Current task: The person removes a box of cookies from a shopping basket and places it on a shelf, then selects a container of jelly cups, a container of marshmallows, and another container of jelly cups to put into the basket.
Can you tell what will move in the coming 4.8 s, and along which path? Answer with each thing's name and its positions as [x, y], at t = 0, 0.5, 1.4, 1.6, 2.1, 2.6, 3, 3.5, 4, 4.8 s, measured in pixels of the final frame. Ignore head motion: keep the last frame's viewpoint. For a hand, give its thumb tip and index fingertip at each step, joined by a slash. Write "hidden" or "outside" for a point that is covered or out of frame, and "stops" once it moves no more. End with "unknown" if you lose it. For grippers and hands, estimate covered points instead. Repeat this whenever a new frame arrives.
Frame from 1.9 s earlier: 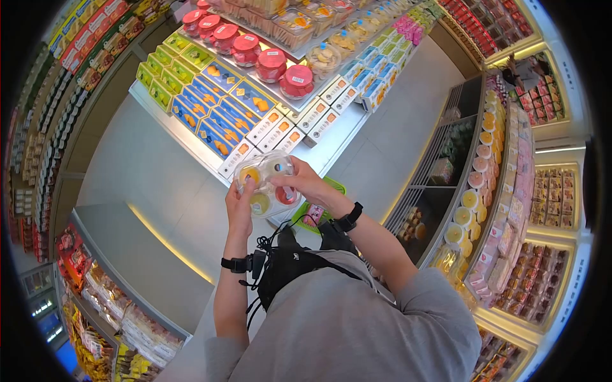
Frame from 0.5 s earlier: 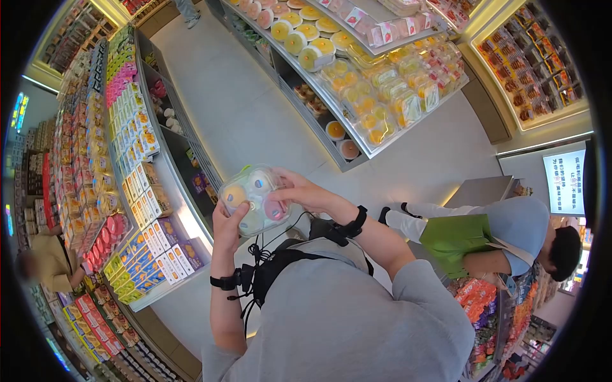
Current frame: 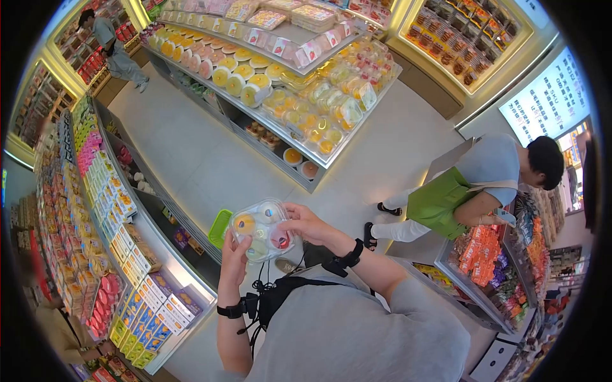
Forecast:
clear container of jelly cups: [262, 230] [331, 178] [401, 72] [409, 69] [425, 56] [428, 40] [424, 41] [401, 50] [396, 54] [397, 53]
left hand: [249, 236]/[242, 222] [320, 188]/[308, 172] [379, 82]/[371, 84] [375, 72]/[365, 75] [399, 67]/[390, 72] [421, 44]/[414, 44] [426, 46]/[418, 47] [404, 51]/[397, 51] [398, 57]/[391, 54] [400, 55]/[391, 52]
right hand: [281, 224]/[274, 211] [345, 179]/[337, 165] [409, 76]/[401, 69] [415, 74]/[407, 69] [429, 59]/[418, 55] [430, 45]/[421, 42] [421, 42]/[412, 41] [405, 53]/[398, 54] [401, 59]/[393, 59] [403, 60]/[395, 59]

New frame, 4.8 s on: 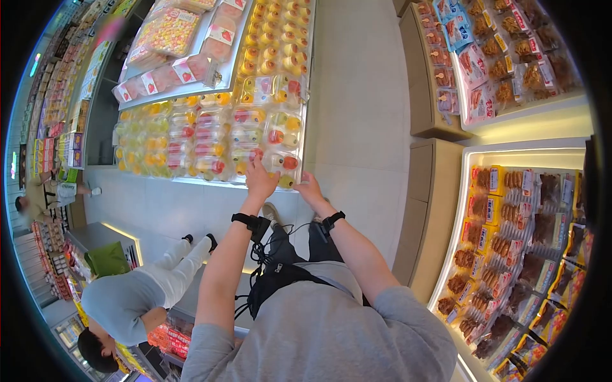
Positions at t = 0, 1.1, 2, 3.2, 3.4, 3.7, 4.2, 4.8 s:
clear container of jelly cups: [282, 168] [238, 183] hidden hidden hidden hidden hidden hidden
left hand: [278, 174]/[258, 156] [154, 229]/[159, 226] [118, 206]/[121, 207] [83, 197]/[86, 199] [79, 204]/[82, 207] [81, 186]/[85, 191] [91, 214]/[92, 215] [101, 218]/[104, 221]
right hand: [292, 185]/[302, 170] [217, 232]/[224, 233] [90, 196]/[93, 198] [104, 146]/[106, 147] [110, 140]/[112, 139] [112, 140]/[114, 141] [116, 145]/[119, 140] [117, 146]/[120, 144]

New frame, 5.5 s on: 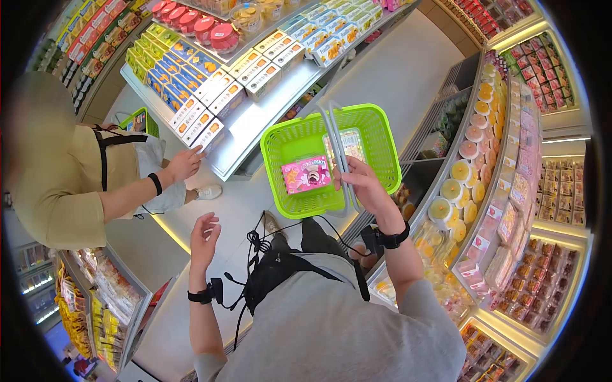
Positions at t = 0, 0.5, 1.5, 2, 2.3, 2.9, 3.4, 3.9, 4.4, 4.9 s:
green shopping basket: [330, 160] [321, 185] [324, 212] [324, 214] [331, 205] [373, 129] [379, 97] [378, 83] [380, 82] [375, 100]
pink cookie box with bear: [306, 175] [306, 175] [273, 184] [276, 198] [284, 187] [382, 159] [428, 159] [445, 120] [449, 78] [438, 51]
left hand: [221, 227]/[215, 214] [340, 250]/[342, 233] [337, 310]/[348, 278] [343, 316]/[354, 278] [356, 285]/[364, 254] [425, 112]/[425, 129] [417, 75]/[415, 81] [411, 65]/[407, 68] [408, 60]/[407, 65] [400, 80]/[400, 85]
right hand: [344, 174]/[335, 163] [369, 243]/[339, 209] [302, 228]/[305, 206] [304, 235]/[303, 208] [332, 218]/[333, 203] [451, 183]/[450, 168] [482, 147]/[478, 133] [488, 98]/[483, 88] [485, 53]/[477, 47] [463, 21]/[453, 15]

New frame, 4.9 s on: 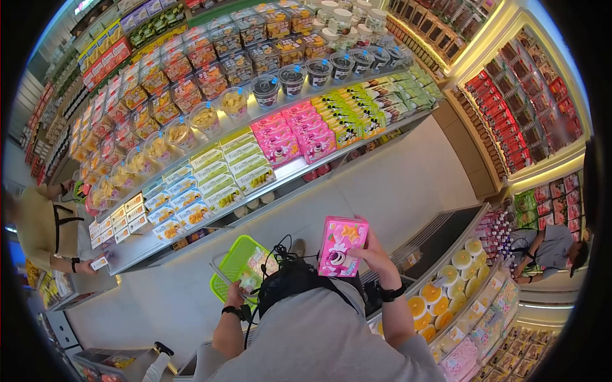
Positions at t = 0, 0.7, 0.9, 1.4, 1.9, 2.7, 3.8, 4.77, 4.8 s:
green shopping basket: [244, 270] [274, 287] [278, 290] [275, 295] [277, 299] [282, 302] [276, 297] [277, 285] [277, 285]
pink cookie box with bear: [342, 247] [368, 192] [371, 182] [356, 176] [355, 174] [287, 159] stops
left hand: [240, 279]/[240, 283] [280, 290]/[280, 293] [288, 296]/[287, 301] [283, 299]/[285, 299] [286, 300]/[288, 300] [293, 303]/[296, 304] [291, 298]/[294, 299] [289, 287]/[293, 290] [289, 288]/[293, 291]
right hand: [349, 250]/[353, 220] [376, 185]/[367, 167] [384, 176]/[368, 155] [364, 166]/[355, 157] [359, 162]/[355, 155] [295, 153]/[294, 145] [305, 141]/[303, 134] [466, 123]/[441, 109] [464, 126]/[441, 112]

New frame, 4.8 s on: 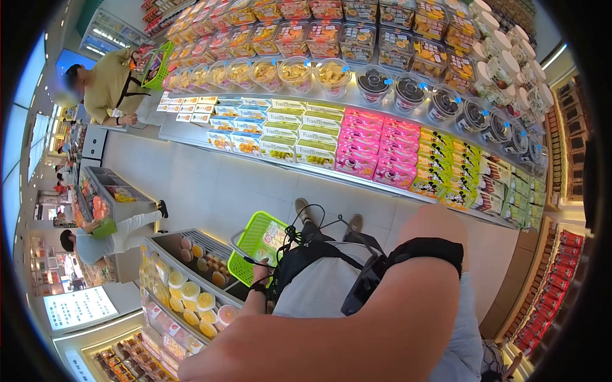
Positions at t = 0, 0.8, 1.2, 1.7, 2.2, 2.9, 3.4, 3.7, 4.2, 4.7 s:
green shopping basket: [261, 248] [251, 263] [219, 258] [170, 241] [155, 225] [151, 235] [149, 235] [149, 230] [150, 226] [157, 233]
clear container of jelly cups: hidden hidden hidden [163, 244] [158, 228] [168, 243] [166, 249] [161, 239] [141, 207] [129, 189]
left hand: [267, 258]/[267, 263] [252, 268]/[254, 270] [221, 258]/[223, 261] [180, 246]/[178, 251] [163, 234]/[164, 235] [157, 234]/[157, 234] [156, 232]/[157, 233] [157, 228]/[158, 231] stops
right hand: outside [91, 273]/[89, 263] [127, 251]/[126, 253] [162, 217]/[164, 217] [171, 226]/[163, 219] [180, 242]/[171, 232] [173, 247]/[171, 241] [165, 240]/[167, 235] [148, 202]/[151, 201] [140, 184]/[142, 180]

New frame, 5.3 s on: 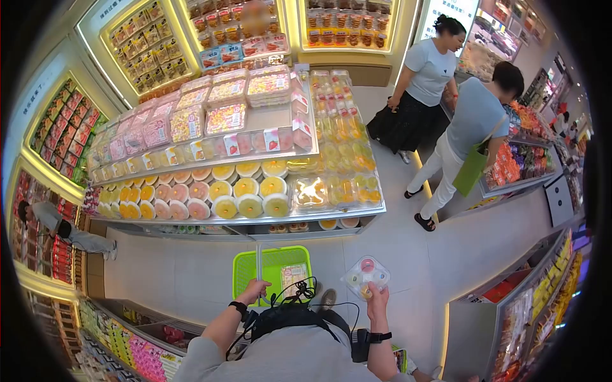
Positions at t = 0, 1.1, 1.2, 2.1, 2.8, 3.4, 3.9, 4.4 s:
green shopping basket: [273, 276] [126, 289] [114, 284] [76, 256] [62, 231] [60, 228] [51, 221] [53, 205]
clear container of jelly cups: [366, 278] [108, 232] [100, 230] [65, 231] [65, 240] [58, 230] stops
clear container of pastel marshmallows: [295, 281] [295, 281] [295, 281] [295, 281] [295, 281] [82, 235] [73, 227] [69, 211]
left hand: [271, 284]/[264, 285] [128, 292]/[127, 296] [118, 287]/[116, 290] [77, 263]/[76, 263] [61, 243]/[60, 241] [58, 239]/[56, 237] [50, 229]/[49, 227] [52, 213]/[52, 210]
right hand: [372, 284]/[378, 277] [129, 233]/[131, 225] [119, 230]/[122, 225] [80, 238]/[84, 233] [74, 252]/[77, 249] [79, 235]/[80, 231] [71, 221]/[73, 218] [68, 205]/[69, 203]

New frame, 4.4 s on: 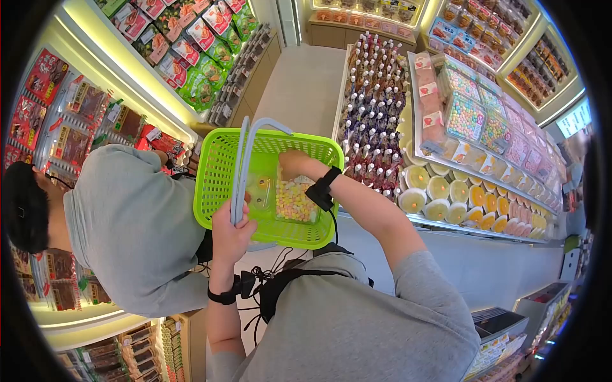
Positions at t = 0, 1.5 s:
green shopping basket: [269, 188] [264, 34]
clear container of pastel marshmallows: [297, 194] [308, 28]
left hand: [252, 225]/[248, 208] [244, 32]/[242, 30]
right hand: [290, 175]/[290, 168] [323, 28]/[325, 30]

